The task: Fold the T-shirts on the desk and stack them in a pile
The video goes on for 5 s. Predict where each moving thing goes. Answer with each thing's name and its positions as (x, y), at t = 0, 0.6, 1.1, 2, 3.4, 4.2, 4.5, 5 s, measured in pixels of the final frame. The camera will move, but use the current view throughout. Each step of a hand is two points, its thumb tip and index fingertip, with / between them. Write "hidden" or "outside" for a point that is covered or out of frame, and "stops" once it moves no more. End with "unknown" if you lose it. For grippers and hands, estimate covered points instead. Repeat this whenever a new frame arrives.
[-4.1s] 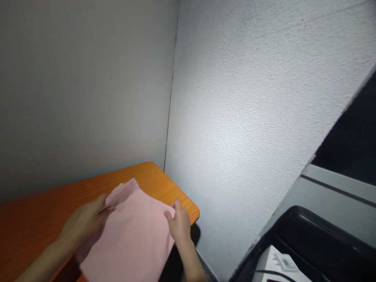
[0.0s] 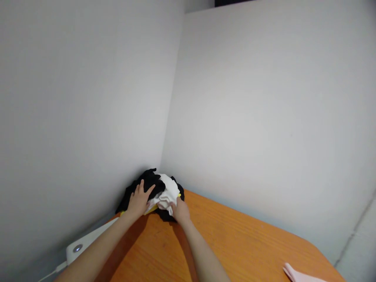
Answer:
white T-shirt: (167, 193) (187, 177) (204, 203) (239, 258) (239, 258) (239, 256) (240, 258) (265, 269)
left hand: (147, 201)/(153, 185) (148, 195)/(146, 188) (163, 209)/(168, 191) (186, 231)/(195, 217) (198, 231)/(198, 236) (200, 233)/(199, 237) (200, 228)/(199, 232) (210, 208)/(209, 209)
right hand: (172, 204)/(174, 202) (230, 140)/(228, 144) unknown

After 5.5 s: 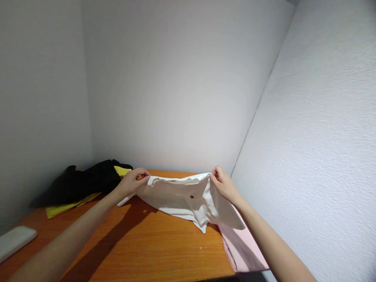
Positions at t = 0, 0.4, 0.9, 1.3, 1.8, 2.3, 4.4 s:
white T-shirt: (182, 199) (181, 200) (175, 182) (182, 166) (180, 217) (166, 165) (158, 200)
left hand: (150, 177)/(149, 180) (146, 172)/(145, 176) (141, 133)/(139, 133) (123, 72)/(116, 63) (58, 13)/outside (105, 81)/(99, 81) unknown
right hand: (212, 175)/(213, 177) (211, 178)/(209, 179) (224, 143)/(222, 145) (262, 92)/(263, 96) (325, 72)/(302, 90) (261, 120)/(264, 133) (156, 211)/(159, 195)

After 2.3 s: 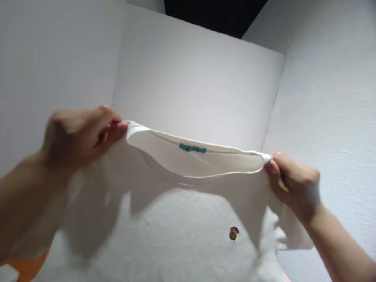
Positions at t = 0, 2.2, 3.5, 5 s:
white T-shirt: (170, 227) (161, 240) (164, 278) (164, 278)
right hand: (265, 167)/(271, 179) (158, 257)/(163, 233) outside/(202, 263) outside

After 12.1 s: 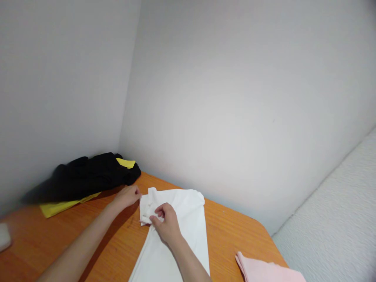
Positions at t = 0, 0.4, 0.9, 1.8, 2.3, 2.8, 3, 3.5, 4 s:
white T-shirt: (176, 233) (177, 232) (177, 231) (165, 235) (163, 235) (166, 237) (165, 237) (169, 235) (176, 234)
left hand: (140, 194)/(139, 196) (144, 190)/(142, 193) (147, 189)/(145, 193) (144, 187)/(140, 185) (141, 188)/(139, 185) (142, 191)/(143, 191) (144, 192)/(144, 189) (166, 184)/(164, 181) (188, 208)/(187, 197)
right hand: (154, 219)/(157, 213) (159, 213)/(158, 212) (153, 220)/(150, 219) (163, 214)/(173, 198) (161, 213)/(171, 198) (171, 206)/(182, 195) (155, 217)/(170, 198) (155, 219)/(170, 199) (158, 225)/(160, 206)

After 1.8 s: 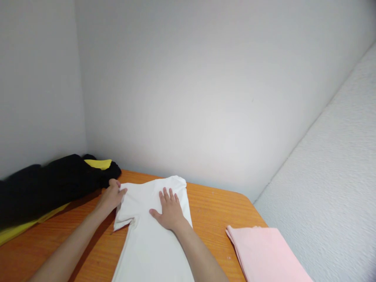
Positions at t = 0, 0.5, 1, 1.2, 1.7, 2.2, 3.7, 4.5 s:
white T-shirt: (156, 231) (153, 231) (156, 232) (155, 233) (158, 231) (166, 227) (170, 234) (169, 234)
left hand: (125, 187)/(120, 185) (122, 188)/(119, 185) (124, 192)/(125, 192) (126, 192)/(125, 190) (149, 180)/(147, 177) (176, 199)/(175, 188) (149, 244)/(165, 235) (157, 258)/(165, 230)
right hand: (150, 211)/(160, 192) (147, 211)/(158, 192) (158, 201)/(169, 187) (141, 217)/(157, 193) (141, 220)/(157, 194) (146, 224)/(146, 204) (175, 192)/(174, 192) (160, 198)/(158, 190)

